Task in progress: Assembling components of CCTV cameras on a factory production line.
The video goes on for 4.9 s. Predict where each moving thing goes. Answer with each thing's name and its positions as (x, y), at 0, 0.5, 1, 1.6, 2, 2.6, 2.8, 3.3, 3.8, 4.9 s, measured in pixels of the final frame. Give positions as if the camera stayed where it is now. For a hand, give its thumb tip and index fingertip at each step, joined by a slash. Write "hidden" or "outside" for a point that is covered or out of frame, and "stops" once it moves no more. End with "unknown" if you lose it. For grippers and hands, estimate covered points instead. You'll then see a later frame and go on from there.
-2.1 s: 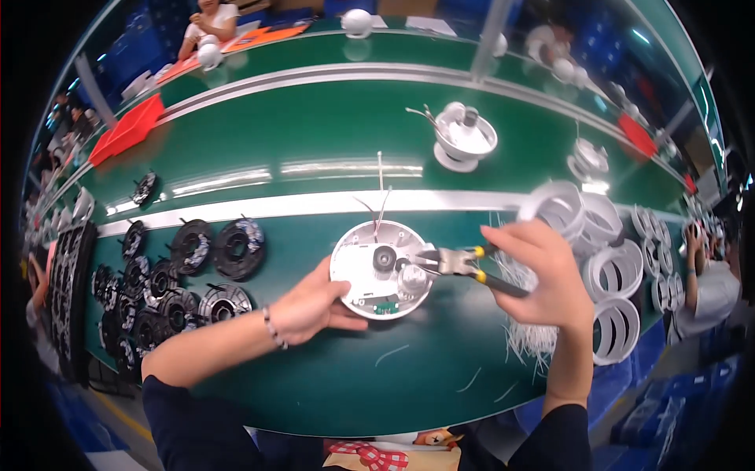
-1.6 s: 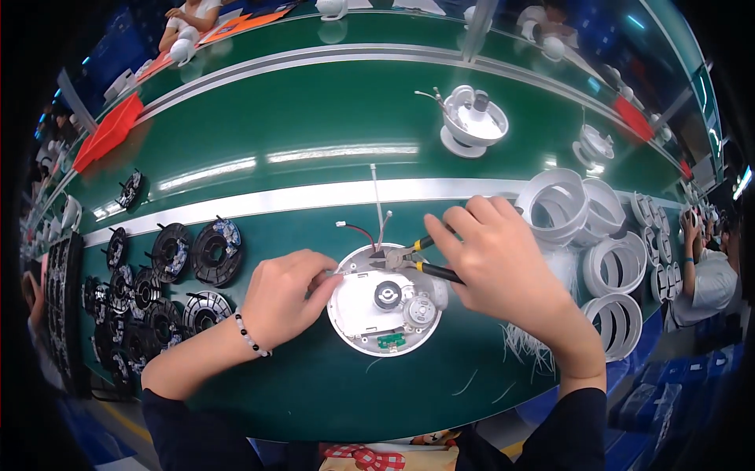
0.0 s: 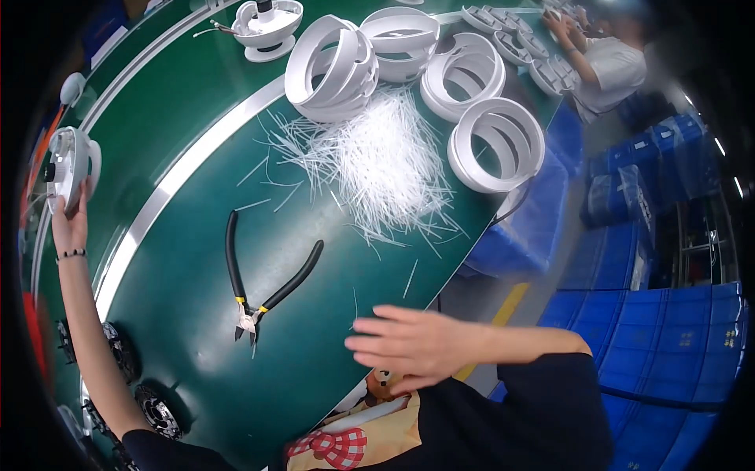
white camera housing with wires: (73, 168) (93, 153) (48, 203) stops
black disc with circuit board: (66, 341) (66, 341) (66, 341) (85, 285) (78, 266) (94, 313) (104, 342) (129, 331) (140, 326) (136, 333)
white plastic ring: (323, 65) (323, 65) (343, 68) (207, 234) (179, 249) (97, 291) (97, 332) (120, 327) (133, 324) (136, 331)
left hand: (68, 189)/(77, 178) (92, 175)/(96, 165) (80, 215)/(90, 216) (82, 299)/(70, 316) (75, 284)/(70, 276) (93, 306)/(103, 264) (111, 331)/(119, 288) (116, 316)/(128, 278) (132, 319)/(147, 281) (129, 310)/(151, 273)
right hand: (394, 379)/(366, 346) (405, 253)/(402, 239) (381, 55)/(408, 63) (206, 198)/(219, 181) (198, 282)/(161, 199) (121, 331)/(102, 197) (139, 365)/(86, 227) (169, 348)/(112, 252) (177, 346)/(135, 252) (188, 347)/(136, 265)

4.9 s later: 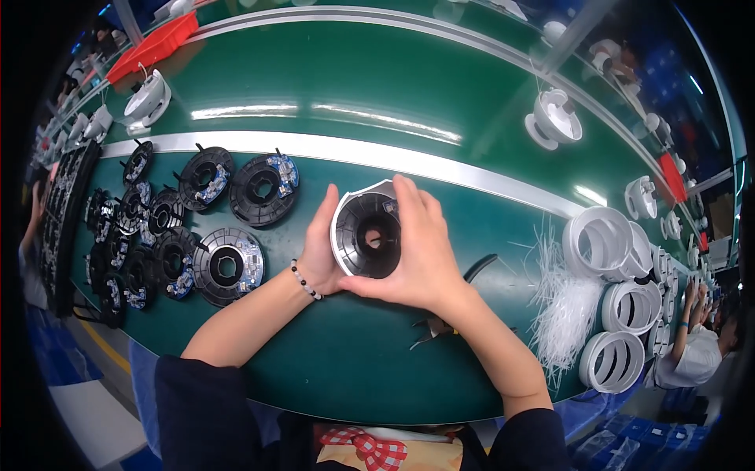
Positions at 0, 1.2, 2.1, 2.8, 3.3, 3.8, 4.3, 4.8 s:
black disc with circuit board: (373, 235) (611, 165) stops
white plastic ring: (369, 232) (610, 166) stops
black disc with circuit board: (263, 190) (268, 186) (330, 202) (349, 218) (296, 255) (274, 255) (249, 250) (241, 268)
white plastic ring: (597, 240) (597, 222) (416, 223) (371, 218) (317, 241) (287, 250) (261, 241) (252, 261)
left hand: (332, 186)/(386, 194) (272, 170)/(285, 132) (318, 194)/(301, 175) (327, 201)/(328, 176) (283, 183)/(344, 190) (279, 186)/(334, 192) (269, 176)/(331, 183) (268, 175)/(336, 175)
right hand: (355, 279)/(398, 179) (620, 198)/(621, 186) (397, 267)/(447, 165) (341, 249)/(416, 163) (319, 285)/(375, 154) (302, 295)/(349, 164) (281, 275)/(346, 161) (293, 284)/(355, 159)

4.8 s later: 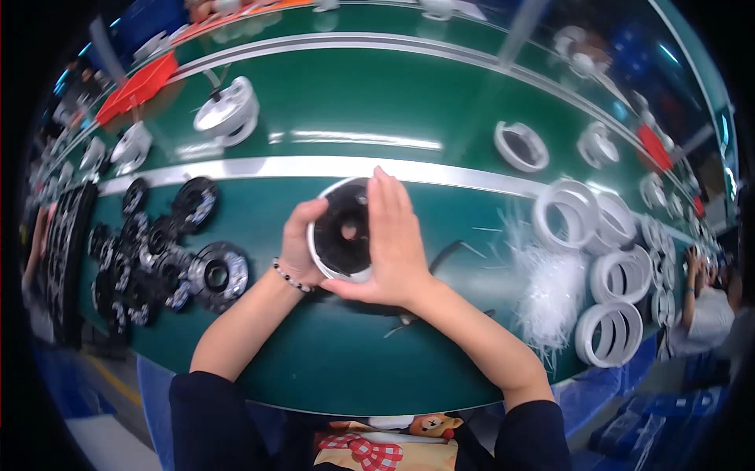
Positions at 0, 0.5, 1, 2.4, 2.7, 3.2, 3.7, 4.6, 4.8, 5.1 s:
black disc with circuit board: (347, 230) (376, 126) (522, 151) stops
white plastic ring: (346, 231) (379, 127) (523, 150) stops
black disc with circuit board: (218, 276) (218, 276) (218, 276) (300, 238) (300, 249) (298, 248) (301, 254) (343, 200) (320, 137) (306, 115)
white plastic ring: (565, 214) (553, 209) (587, 199) (331, 228) (324, 239) (310, 247) (310, 255) (343, 201) (320, 136) (307, 115)
left hand: (313, 192)/(363, 189) (356, 104)/(373, 111) (190, 237)/(188, 235) (256, 221)/(320, 207) (267, 211)/(320, 209) (262, 211)/(320, 209) (270, 211)/(326, 211) (312, 177)/(347, 169) (285, 124)/(304, 122) (280, 95)/(269, 87)
right hand: (334, 277)/(380, 175) (567, 199)/(584, 182) (601, 172)/(599, 165) (311, 272)/(362, 181) (309, 291)/(351, 189) (306, 296)/(334, 187) (312, 305)/(324, 194) (332, 252)/(397, 159) (386, 302)/(412, 211) (440, 344)/(433, 266)

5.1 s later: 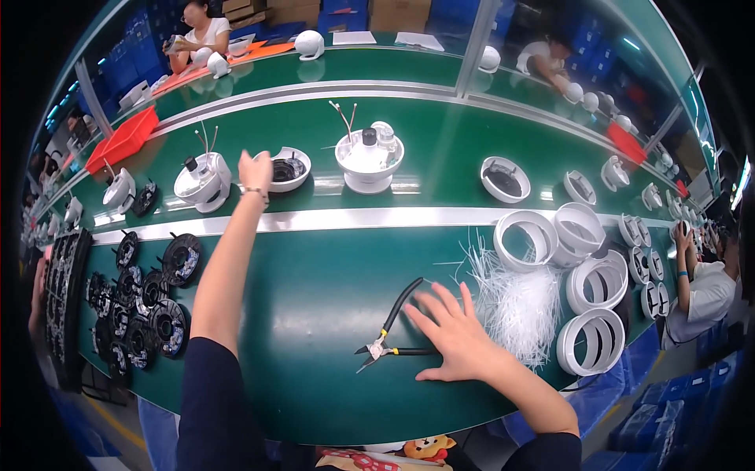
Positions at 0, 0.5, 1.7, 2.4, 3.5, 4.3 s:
black and yellow cutting pliers: (389, 341) (397, 325) (412, 136) (387, 108) (320, 129) (317, 52)
black disc with circuit board: (285, 170) (325, 157) stops
white plastic ring: (287, 170) (324, 157) stops
left hand: (262, 152)/(251, 144) (354, 134)/(358, 123) (394, 152)/(392, 154) (288, 141)/(293, 124) (288, 151)/(290, 149) (305, 148)/(313, 131)
right hand: (429, 376)/(412, 302) (439, 315)/(420, 288) (442, 133)/(437, 124) (425, 111)/(413, 86) (347, 128)/(337, 109) (344, 54)/(333, 28)

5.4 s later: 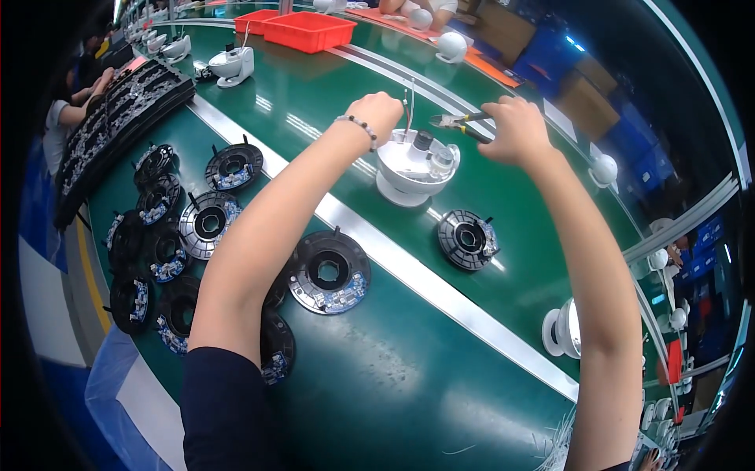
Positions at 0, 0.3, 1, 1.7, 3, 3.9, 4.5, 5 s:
black and yellow cutting pliers: (464, 122) (451, 126) (646, 269) (474, 467) stops
black disc with circuit board: (467, 239) (467, 239) (467, 239) (502, 258) (420, 396) (421, 392) (427, 401) (425, 394)
white plastic ring: (592, 430) (592, 430) (592, 430) (592, 430) (519, 401) (484, 400) (436, 390) (445, 409)
left hand: (382, 126)/(386, 127) (399, 119)/(405, 121) (505, 174)/(509, 170) (490, 244)/(505, 221) (422, 364)/(424, 356) (423, 356)/(425, 351) (413, 359)/(450, 341) (390, 331)/(448, 345)
right hand: (488, 143)/(494, 121) (477, 146)/(478, 119) (628, 304)/(644, 264) outside/(537, 457) (485, 410)/(498, 390) (456, 435)/(522, 358) (403, 422)/(500, 342) (408, 439)/(510, 360)

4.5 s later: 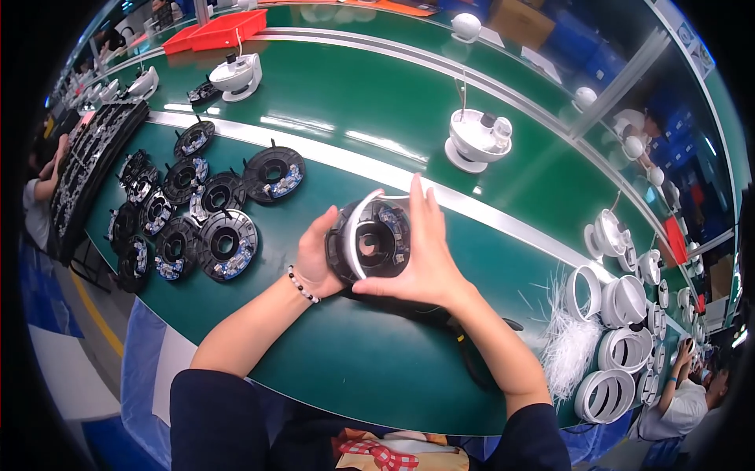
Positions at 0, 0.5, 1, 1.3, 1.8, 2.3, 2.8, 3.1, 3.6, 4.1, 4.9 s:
black disc with circuit board: (367, 244) (371, 244) (357, 232) (356, 232) (361, 237) (358, 236) (357, 238) (361, 242) (440, 202) (460, 162) (463, 168)
white plastic ring: (380, 239) (379, 240) (371, 221) (371, 228) (363, 235) (367, 233) (357, 235) (360, 240) (441, 198) (461, 163) (464, 168)
black disc with circuit board: (274, 174) (274, 174) (274, 174) (274, 174) (274, 174) (274, 174) (274, 174) (274, 174) (274, 174) (274, 174) (304, 154)
white plastic ring: (583, 293) (583, 293) (583, 293) (583, 293) (583, 293) (583, 293) (583, 293) (583, 293) (583, 293) (572, 278) (423, 240)
left hand: (331, 197)/(385, 195) (320, 191)/(385, 201) (320, 194)/(376, 193) (323, 193)/(373, 191) (321, 194)/(375, 199) (323, 195)/(374, 201) (318, 189)/(379, 202) (336, 204)/(379, 211) (390, 165)/(420, 170) (429, 136)/(419, 142) (295, 146)/(292, 132)
right hand: (364, 284)/(423, 176) (364, 291)/(418, 172) (354, 268)/(410, 173) (351, 275)/(412, 187) (353, 288)/(390, 184) (350, 278)/(404, 187) (342, 278)/(396, 188) (355, 288)/(392, 186) (405, 253)/(480, 197) (549, 281)/(558, 284) (460, 267)/(453, 259)

